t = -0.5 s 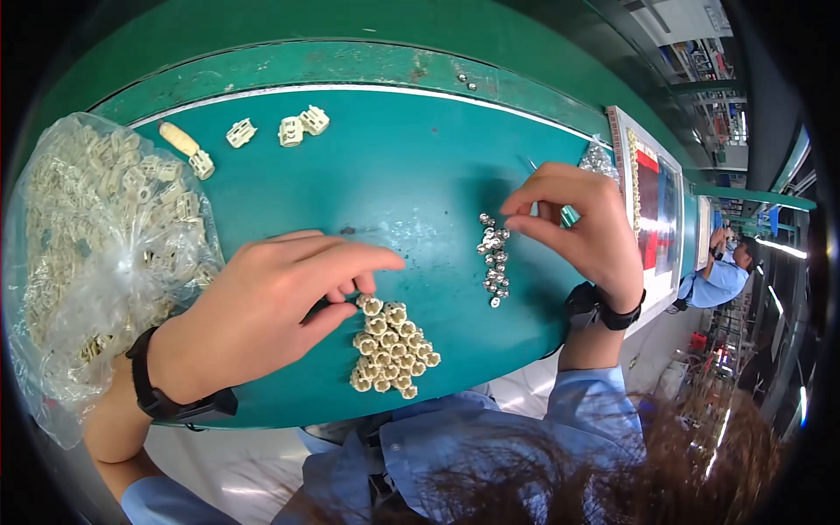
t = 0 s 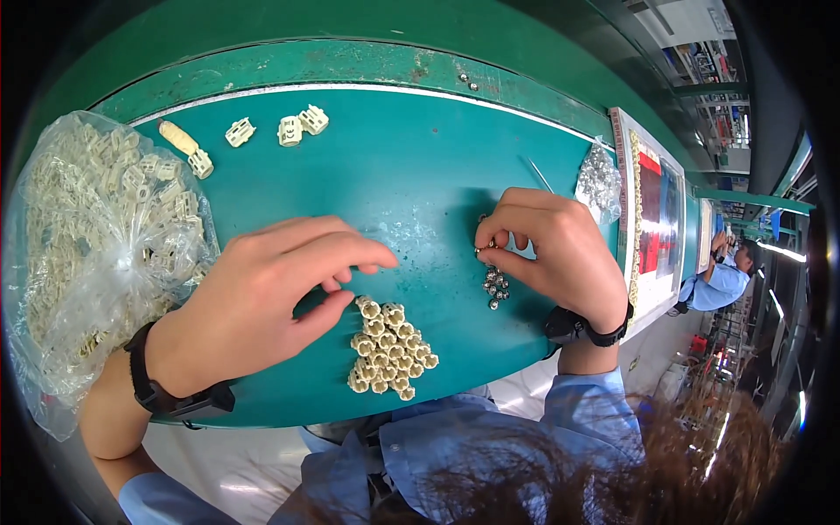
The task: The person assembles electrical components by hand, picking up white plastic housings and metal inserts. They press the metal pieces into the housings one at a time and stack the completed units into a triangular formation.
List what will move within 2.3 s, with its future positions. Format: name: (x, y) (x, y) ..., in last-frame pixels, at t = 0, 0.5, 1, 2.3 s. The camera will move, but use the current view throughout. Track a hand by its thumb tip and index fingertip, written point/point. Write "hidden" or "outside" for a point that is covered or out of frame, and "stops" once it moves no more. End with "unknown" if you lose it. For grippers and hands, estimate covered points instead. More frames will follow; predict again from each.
small metal insert: (478, 249) (442, 329) hidden (311, 293)
left hand: (336, 298)/(383, 266) (314, 334)/(350, 314) (326, 476)/(372, 480) (243, 311)/(250, 308)
right hand: (489, 255)/(488, 244) (455, 334)/(451, 325) (486, 489)/(487, 489) (317, 298)/(302, 286)

